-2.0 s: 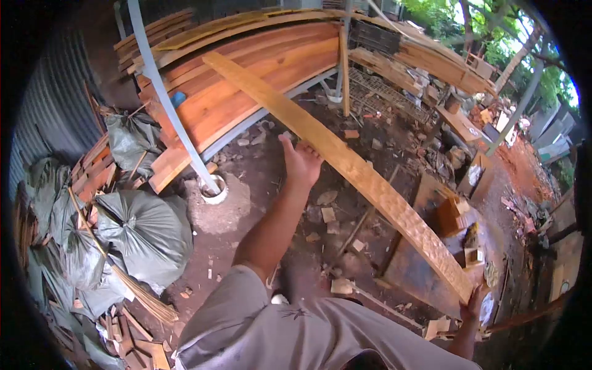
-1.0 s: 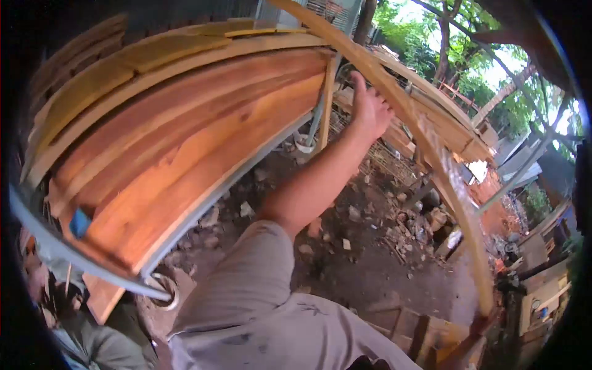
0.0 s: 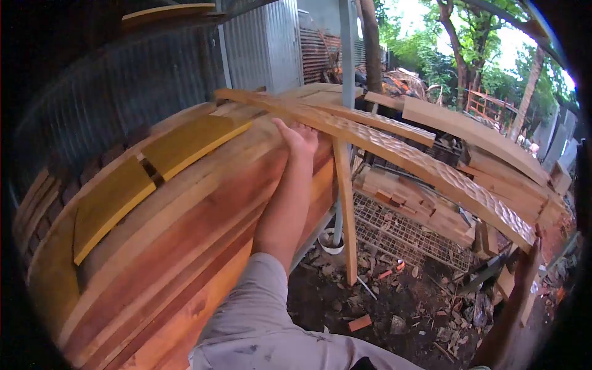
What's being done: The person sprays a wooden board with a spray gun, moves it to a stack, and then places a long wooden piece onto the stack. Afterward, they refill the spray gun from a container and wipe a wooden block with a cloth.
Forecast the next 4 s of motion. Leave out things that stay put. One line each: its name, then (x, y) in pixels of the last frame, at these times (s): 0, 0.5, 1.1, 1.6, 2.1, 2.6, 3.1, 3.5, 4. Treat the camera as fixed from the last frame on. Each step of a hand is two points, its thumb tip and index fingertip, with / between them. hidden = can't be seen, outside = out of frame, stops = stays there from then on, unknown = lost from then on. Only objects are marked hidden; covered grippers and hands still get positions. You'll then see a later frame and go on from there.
long carved wooden plank: (361, 137) (314, 100) (326, 95) (343, 106) (322, 107) (322, 107) hidden hidden hidden
left hand: (273, 118)/(300, 108) (254, 95)/(263, 88) (254, 94)/(260, 91) (268, 95)/(274, 94) (316, 176)/(304, 158) (236, 356)/(225, 355) unknown
right hand: (539, 239)/(539, 225) (475, 158)/(480, 132) (454, 113)/(454, 109) (416, 130)/(423, 125) (406, 139)/(409, 131) (344, 249)/(341, 238) (185, 359)/(185, 354) outside unknown

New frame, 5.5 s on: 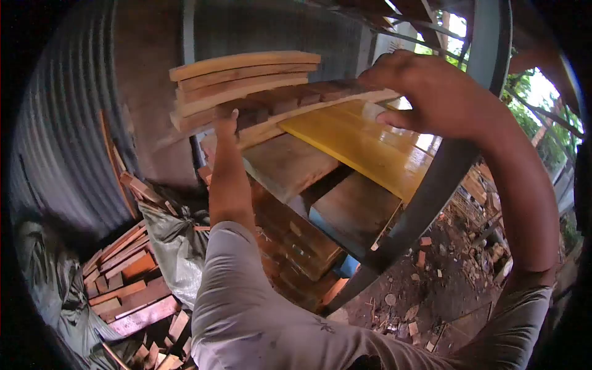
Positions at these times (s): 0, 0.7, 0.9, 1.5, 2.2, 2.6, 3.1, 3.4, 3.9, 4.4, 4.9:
dark brown wooden block: (242, 111) (233, 104) (234, 99) (423, 313) outside hidden hidden hidden hidden hidden hidden
left hand: (236, 111)/(220, 107) (223, 117)/(202, 117) (224, 137)/(203, 124) (403, 345)/(397, 305) unknown
right hand: (391, 117)/(372, 79) (381, 101)/(371, 72) (367, 126)/(357, 86) outside/(451, 343) unknown

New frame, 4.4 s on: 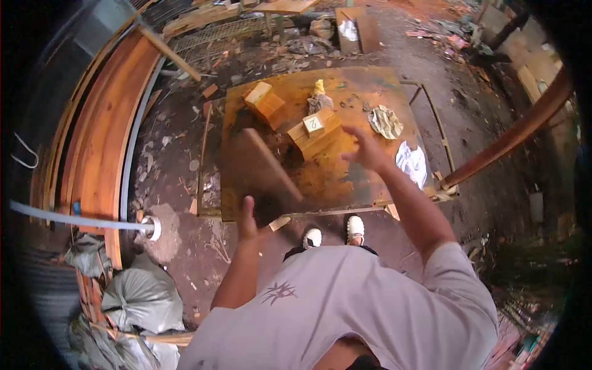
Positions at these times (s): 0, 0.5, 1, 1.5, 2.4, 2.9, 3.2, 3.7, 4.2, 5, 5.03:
dark brown wooden block: (261, 174) (245, 234) (226, 236) (228, 213) (281, 192) (285, 178) (284, 178) (284, 178) (279, 176) (281, 180) (280, 181)
orange wooden block with numbered label: (314, 133) (311, 136) (311, 154) (302, 181) stops
left hand: (248, 197)/(253, 189) (243, 263)/(242, 250) (227, 257)/(227, 245) (225, 234)/(231, 221) (277, 205)/(277, 195) (287, 187)/(279, 189) (286, 188)/(278, 195) (293, 185)/(281, 188) (271, 192)/(274, 185) (266, 197)/(270, 193) (263, 202)/(263, 199)
right hand: (341, 157)/(346, 127) (342, 131)/(322, 119) (327, 160)/(319, 136) (309, 191)/(307, 159) (414, 172)/(415, 172) (413, 170)/(414, 169) (415, 170)/(415, 169) (410, 162)/(415, 163) (413, 168)/(415, 168) (410, 167)/(411, 165) (411, 165)/(411, 164)

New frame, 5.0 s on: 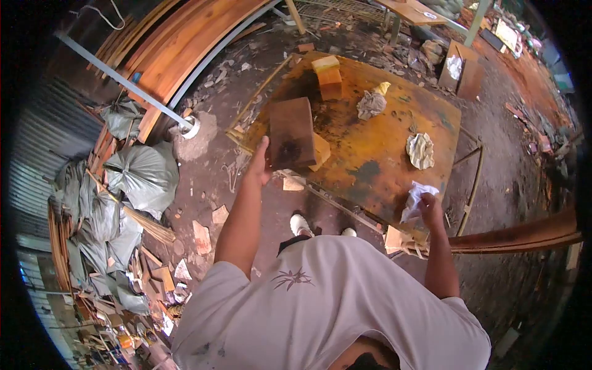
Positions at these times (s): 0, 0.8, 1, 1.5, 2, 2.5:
white cloth: (417, 199) (319, 214) (271, 250) (302, 283) (365, 259) (415, 210)
left hand: (267, 140)/(272, 141) (316, 203)/(326, 200) (284, 231)/(291, 222) (252, 293)/(256, 288) (253, 303)/(250, 300) (257, 294)/(249, 289)
right hand: (417, 202)/(419, 201) (334, 210)/(333, 208) (303, 243)/(297, 230) (322, 251)/(333, 251) (379, 229)/(381, 229) (416, 192)/(414, 190)

